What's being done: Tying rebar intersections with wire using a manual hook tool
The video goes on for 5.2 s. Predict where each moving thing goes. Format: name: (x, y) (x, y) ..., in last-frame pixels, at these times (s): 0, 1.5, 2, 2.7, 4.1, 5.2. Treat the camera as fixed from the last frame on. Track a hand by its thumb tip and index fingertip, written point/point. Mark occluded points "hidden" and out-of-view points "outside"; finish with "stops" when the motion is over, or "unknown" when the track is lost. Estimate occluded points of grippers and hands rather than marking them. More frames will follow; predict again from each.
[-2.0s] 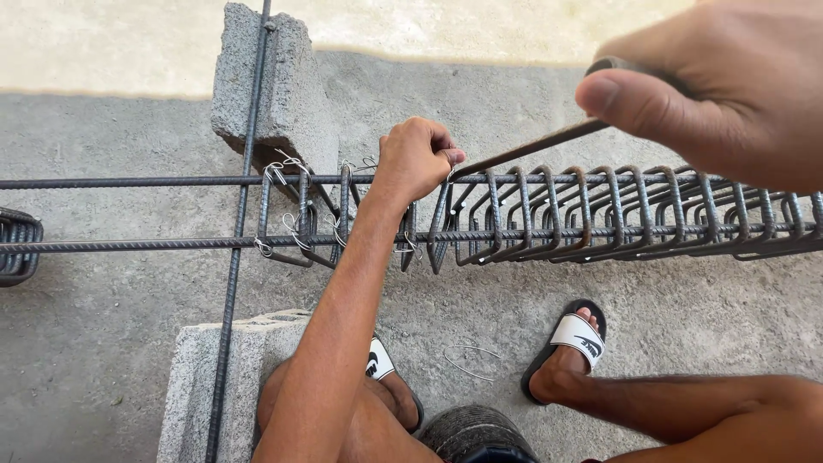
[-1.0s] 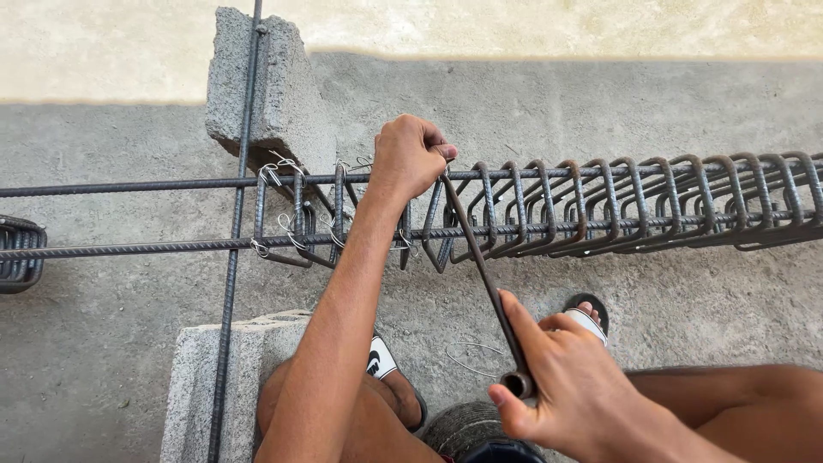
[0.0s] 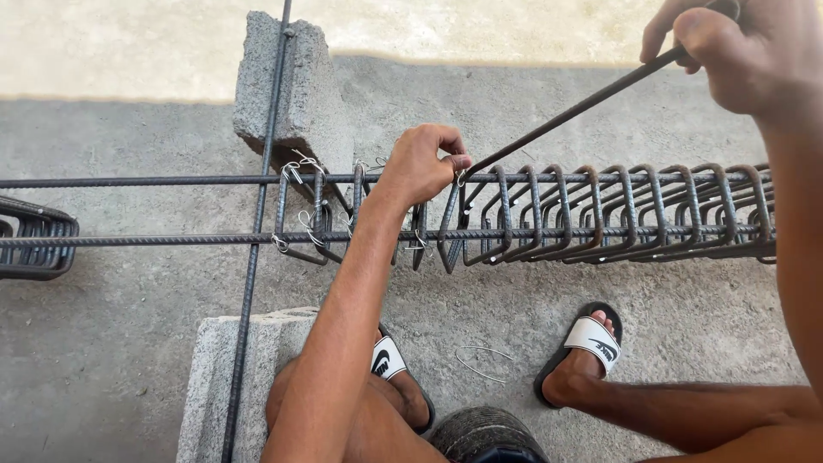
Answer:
steel rebar tying hook: (598, 98) (581, 120) (597, 144) (590, 144) (504, 271) (566, 194)
left hand: (470, 163)/(465, 163) (475, 200)/(469, 170) (481, 196)/(467, 172) (480, 188)/(465, 169) (474, 155)/(464, 163) (475, 164)/(465, 164)
right hand: (688, 31)/(647, 43) (708, 87)/(644, 78) (699, 143)/(657, 121) (666, 149)/(659, 134) (500, 368)/(529, 284) (635, 227)/(604, 184)

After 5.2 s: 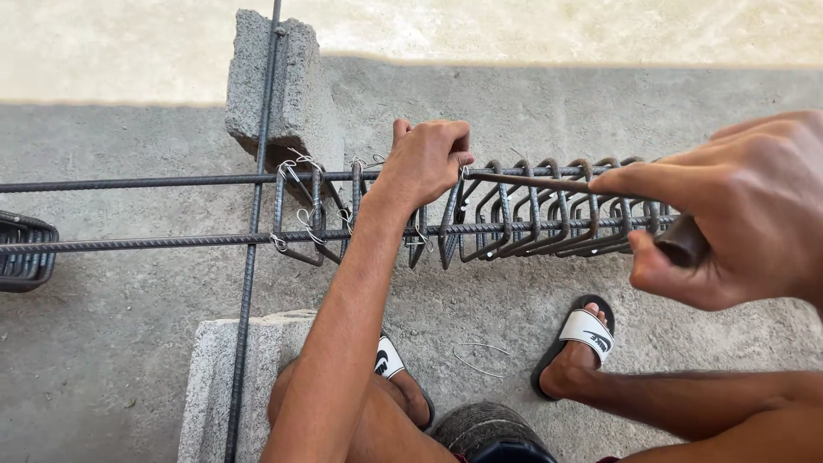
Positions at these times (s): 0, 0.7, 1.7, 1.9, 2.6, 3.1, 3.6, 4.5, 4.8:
steel rebar tying hook: (572, 186) (551, 189) (572, 146) (530, 152) (514, 208) (564, 213) (540, 219) (524, 202) (522, 206)
rectangular rebar stirrup: (451, 223) (453, 218) (451, 224) (452, 224) (453, 226) (439, 233) (476, 238) (438, 234) (441, 239)
twisted tie wire: (464, 172) (458, 162) (460, 168) (462, 169) (462, 172) (468, 155) (477, 178) (447, 179) (447, 184)
left hand: (475, 160)/(465, 160) (465, 145)/(454, 153) (451, 151)/(447, 159) (464, 148)/(452, 160) (462, 151)/(450, 158) (462, 154)/(450, 132) (436, 305)/(448, 295) (427, 206)/(422, 220) (433, 221)/(423, 245)
right hand: (643, 219)/(610, 176) (601, 222)/(595, 174) (592, 150)/(602, 129) (553, 158)/(630, 173) (499, 279)/(536, 214) (602, 272)/(589, 221) (589, 280)/(579, 246) (581, 224)/(607, 226) (585, 227)/(598, 235)

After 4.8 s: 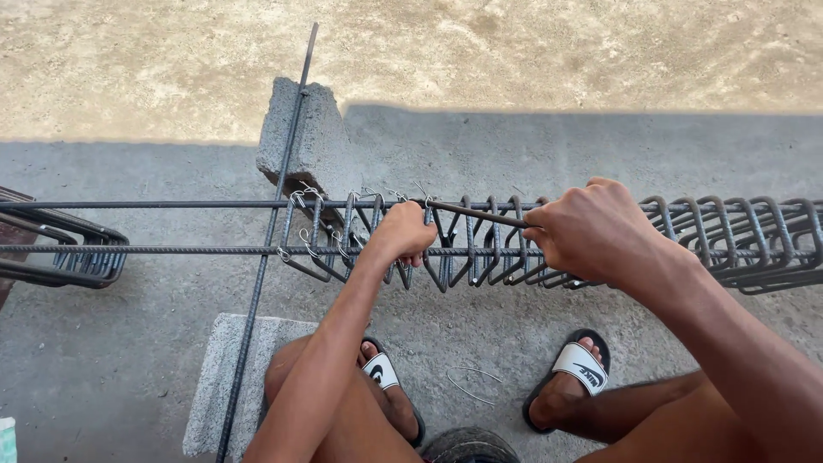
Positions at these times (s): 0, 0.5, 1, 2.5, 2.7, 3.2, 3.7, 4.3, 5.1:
steel rebar tying hook: (489, 216) (492, 221) (478, 185) (541, 212) (557, 202) (490, 283) (489, 307) (481, 298) (454, 248)
rectangular rebar stirrup: (435, 251) (437, 244) (416, 233) (431, 234) (432, 235) (433, 234) (422, 242) (434, 233) (435, 231)
twisted tie wire: (426, 198) (427, 193) (420, 193) (433, 184) (436, 189) (434, 182) (430, 179) stops
left hand: (429, 236)/(420, 256) (431, 232)/(419, 250) (423, 182)/(408, 189) (433, 170)/(424, 183) (436, 169)/(419, 178) (434, 169)/(417, 182) (432, 172)/(417, 184) (434, 208)/(424, 224) (428, 202)/(427, 235)
right hand: (540, 233)/(555, 241) (534, 240)/(546, 244) (529, 183)/(534, 185) (582, 252)/(587, 232) (602, 277)/(599, 250) (515, 355)/(496, 328) (519, 373)/(497, 345) (508, 375)/(490, 328) (471, 317)/(458, 274)

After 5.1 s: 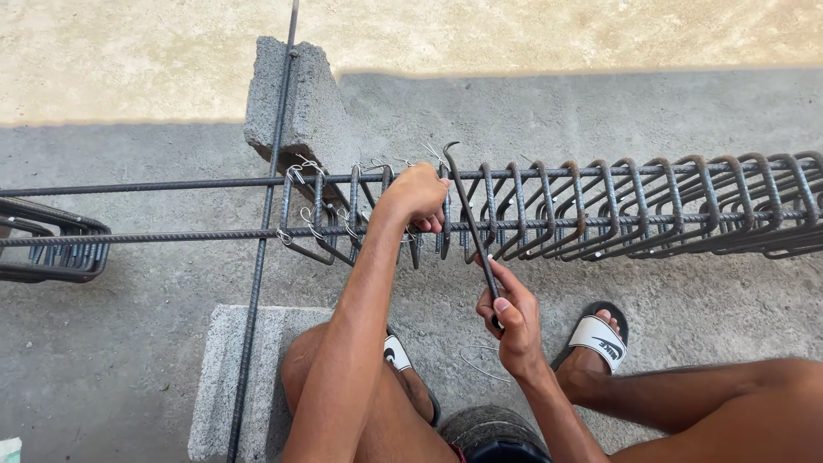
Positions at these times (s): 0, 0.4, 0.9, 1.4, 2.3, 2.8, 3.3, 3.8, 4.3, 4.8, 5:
steel rebar tying hook: (475, 234) (498, 236) (463, 228) (480, 223) (459, 209) (474, 200) (713, 225) (770, 171) (707, 229) (636, 251) (625, 244)
folded tie wire: (482, 361) (482, 361) (482, 361) (482, 361) (482, 361) (482, 361) (482, 361) (482, 361) (505, 357) (503, 361) (501, 340)
left hand: (442, 185)/(441, 220) (420, 172)/(421, 200) (437, 209)/(435, 231) (429, 183)/(416, 196) (441, 206)/(433, 222) (434, 228)/(428, 247) (493, 302)/(491, 300) (474, 350)/(467, 342) (474, 354)/(468, 347) (468, 357)/(468, 352) (475, 347)/(469, 345)
right hand: (497, 307)/(478, 261) (515, 314)/(500, 261) (473, 305)/(460, 256) (487, 295)/(471, 250) (469, 262)/(451, 248) (479, 244)/(471, 263) (688, 166)/(710, 160) (794, 260)/(802, 282) (757, 291)/(775, 313) (691, 304)/(720, 321) (678, 301)/(710, 316)

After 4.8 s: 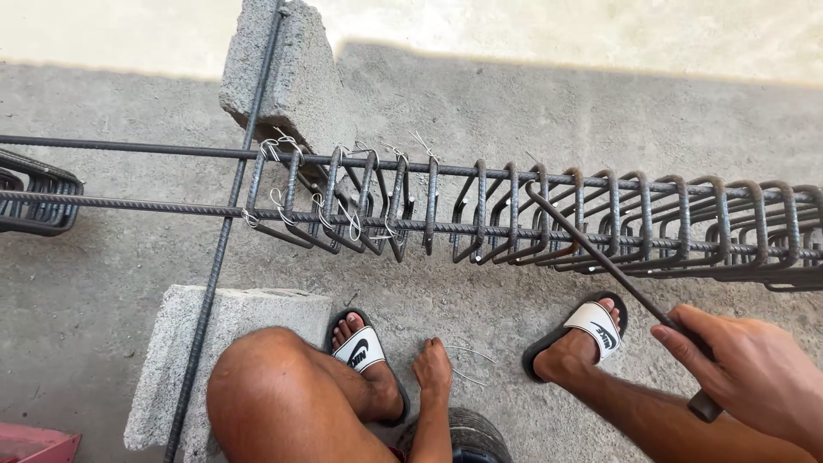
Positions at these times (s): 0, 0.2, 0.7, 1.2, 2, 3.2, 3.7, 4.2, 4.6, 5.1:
steel rebar tying hook: (615, 271) (602, 263) (579, 278) (494, 261) (486, 233) (674, 204) (476, 221) (471, 241) (482, 233) (476, 236)
folded tie wire: (468, 364) (467, 343) (417, 327) (314, 196) (355, 246) (322, 141) (356, 314) (374, 285) (366, 285) (357, 288)
left hand: (437, 354)/(437, 349) (445, 344)/(439, 342) (428, 305)/(435, 295) (365, 145)/(382, 141) (459, 232)/(451, 232) (393, 143)/(403, 134) (472, 267)/(460, 265) (456, 247)/(447, 226) stops
right hand: (663, 337)/(691, 359) (648, 332)/(680, 353) (606, 375)/(621, 382) (477, 308)/(460, 343) (481, 274)/(466, 309) (650, 245)/(639, 243) (475, 296)/(482, 258) (473, 294)/(476, 258) (486, 288)/(489, 254) (479, 290)/(483, 257)

